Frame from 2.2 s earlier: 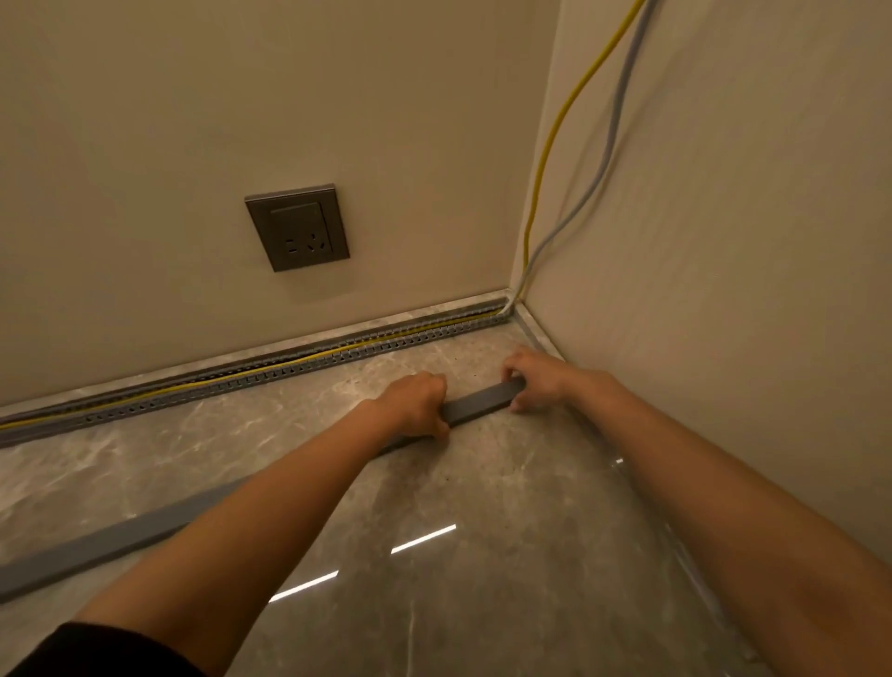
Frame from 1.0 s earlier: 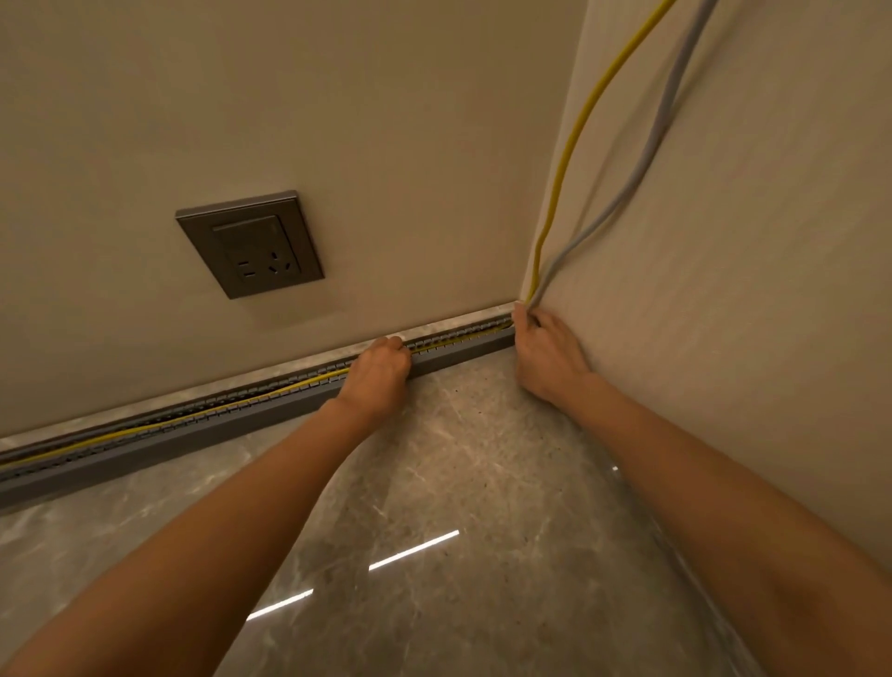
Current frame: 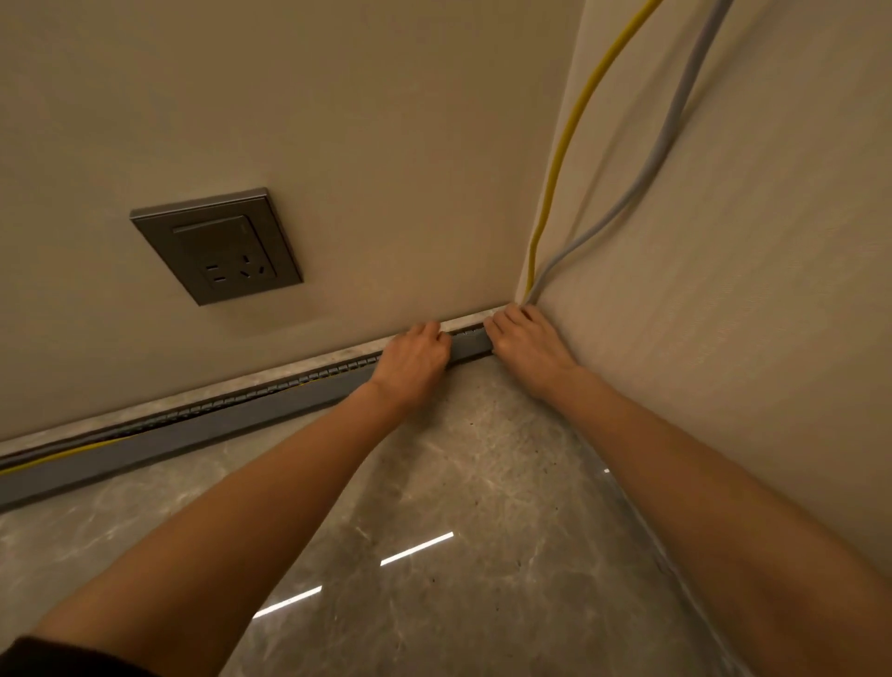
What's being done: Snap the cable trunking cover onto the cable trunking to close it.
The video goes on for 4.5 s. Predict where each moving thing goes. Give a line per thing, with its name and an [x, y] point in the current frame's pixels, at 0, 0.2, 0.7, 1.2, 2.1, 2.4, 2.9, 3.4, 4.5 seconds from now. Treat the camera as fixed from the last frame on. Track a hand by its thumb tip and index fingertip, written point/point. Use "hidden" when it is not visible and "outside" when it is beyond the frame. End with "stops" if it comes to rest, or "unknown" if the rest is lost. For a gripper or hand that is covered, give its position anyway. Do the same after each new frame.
long grey trunking cover: [258, 412] [259, 411] [268, 414] [271, 414] [275, 412] [264, 414] [223, 430] [224, 432] [180, 449]
grey slotted cable trunking: [258, 392] [258, 392] [267, 395] [269, 395] [274, 392] [265, 391] [230, 406] [233, 409] [202, 418]
left hand: [436, 353]/[436, 335] [442, 349]/[447, 335] [449, 351]/[449, 329] [467, 354]/[454, 343] [456, 364]/[440, 346] [433, 372]/[418, 352] [393, 385]/[384, 365] [391, 379]/[383, 369] [323, 412]/[317, 383]
right hand: [496, 339]/[488, 319] [494, 348]/[492, 325] [502, 353]/[498, 324] [496, 353]/[495, 328] [544, 353]/[534, 314] [540, 362]/[529, 328] [430, 375]/[429, 339] [420, 380]/[419, 356] [362, 400]/[366, 368]

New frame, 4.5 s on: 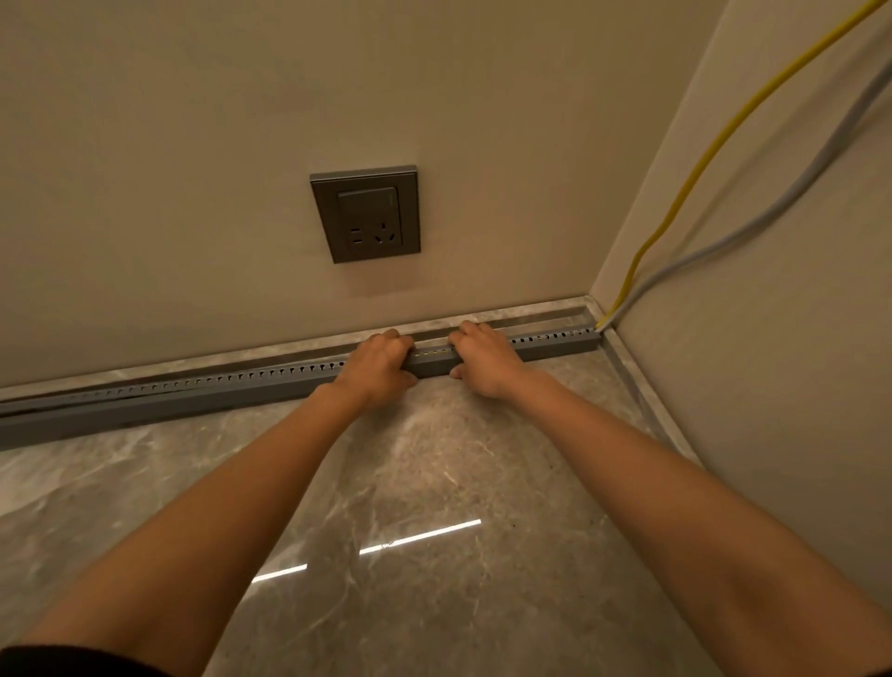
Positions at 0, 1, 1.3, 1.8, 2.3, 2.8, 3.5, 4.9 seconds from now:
long grey trunking cover: [293, 389] [261, 394] [246, 398] [181, 404] [200, 402] [258, 392] [132, 412] [160, 413]
grey slotted cable trunking: [293, 371] [261, 377] [245, 378] [180, 386] [200, 383] [257, 376] [132, 393] [159, 395]
left hand: [414, 373]/[408, 347] [371, 374]/[362, 361] [348, 386]/[342, 354] [300, 383]/[296, 357] [299, 377]/[300, 365] [241, 390]/[242, 370] [224, 389]/[220, 375] [138, 411]/[136, 389]
right hand: [447, 367]/[450, 340] [394, 374]/[404, 353] [390, 376]/[401, 349] [332, 377]/[342, 358] [328, 378]/[338, 361] [296, 382]/[310, 361] [254, 389]/[267, 364] [161, 408]/[185, 384]

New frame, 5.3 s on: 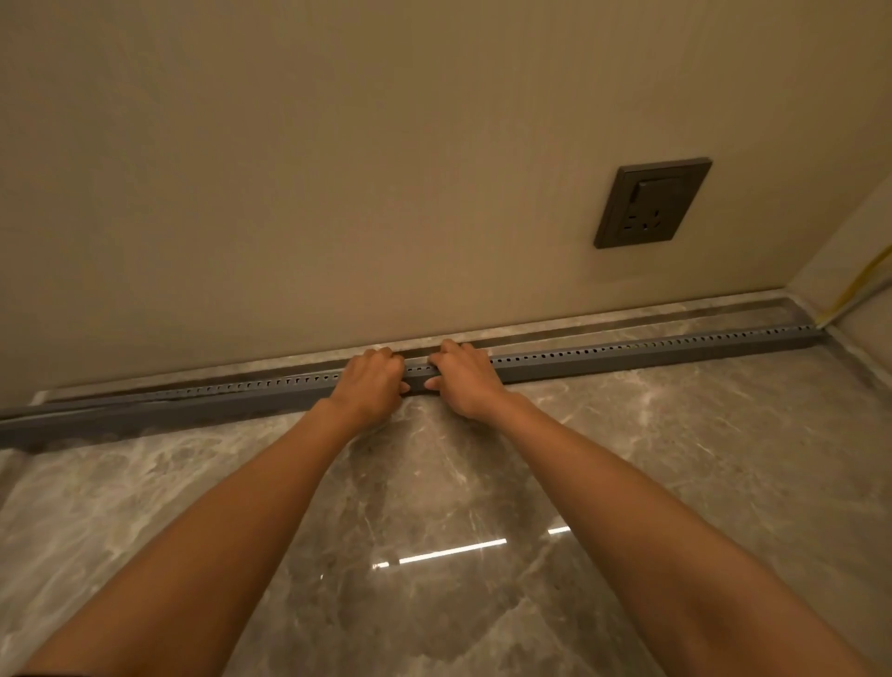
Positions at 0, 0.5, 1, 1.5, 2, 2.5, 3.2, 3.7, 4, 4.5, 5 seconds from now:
long grey trunking cover: [418, 384] [382, 385] [372, 389] [332, 393] [306, 397] [364, 387] [331, 390] [310, 395] [305, 397] [290, 400] [274, 398]
grey slotted cable trunking: [418, 368] [381, 369] [371, 373] [331, 377] [305, 381] [363, 373] [329, 377] [309, 381] [303, 381] [288, 383] [271, 382]
left hand: [405, 376]/[392, 365] [354, 382]/[346, 375] [351, 381]/[343, 365] [298, 387]/[297, 378] [284, 388]/[278, 382] [234, 401]/[234, 391] [204, 400]/[204, 392] [138, 413]/[143, 405] [144, 411]/[145, 401] [111, 418]/[120, 403] [53, 423]/[59, 407]
right hand: [425, 377]/[431, 363] [392, 384]/[409, 376] [373, 385]/[385, 368] [334, 388]/[351, 376] [306, 393]/[324, 382] [270, 403]/[292, 386] [222, 405]/[242, 394] [155, 415]/[183, 404] [155, 416]/[180, 396] [130, 421]/[158, 405] [83, 424]/[120, 408]

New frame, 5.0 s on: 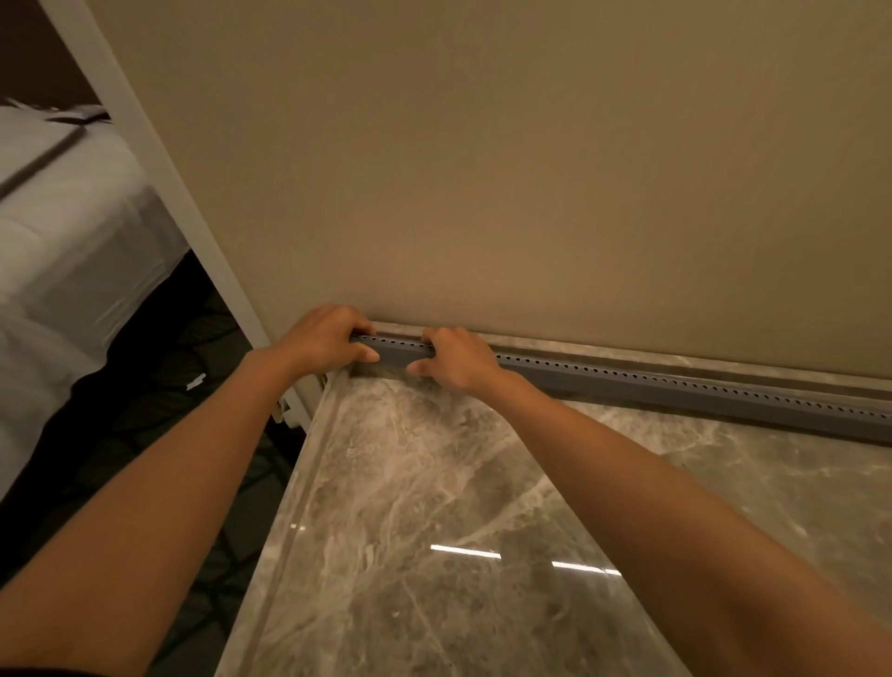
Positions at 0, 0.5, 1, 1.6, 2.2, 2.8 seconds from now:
long grey trunking cover: [585, 387] [597, 391] [661, 386] [719, 395] [878, 417] [874, 397]
grey slotted cable trunking: [585, 370] [598, 373] [659, 402] [713, 411] [874, 433] [871, 411]
left hand: [376, 354]/[373, 339] [380, 363]/[378, 338] [448, 360]/[452, 344] [665, 401]/[659, 373] [854, 418]/[836, 404] [831, 426]/[835, 409]
right hand: [407, 363]/[427, 355] [420, 368]/[429, 345] [573, 380]/[568, 354] [834, 430]/[826, 392] outside outside

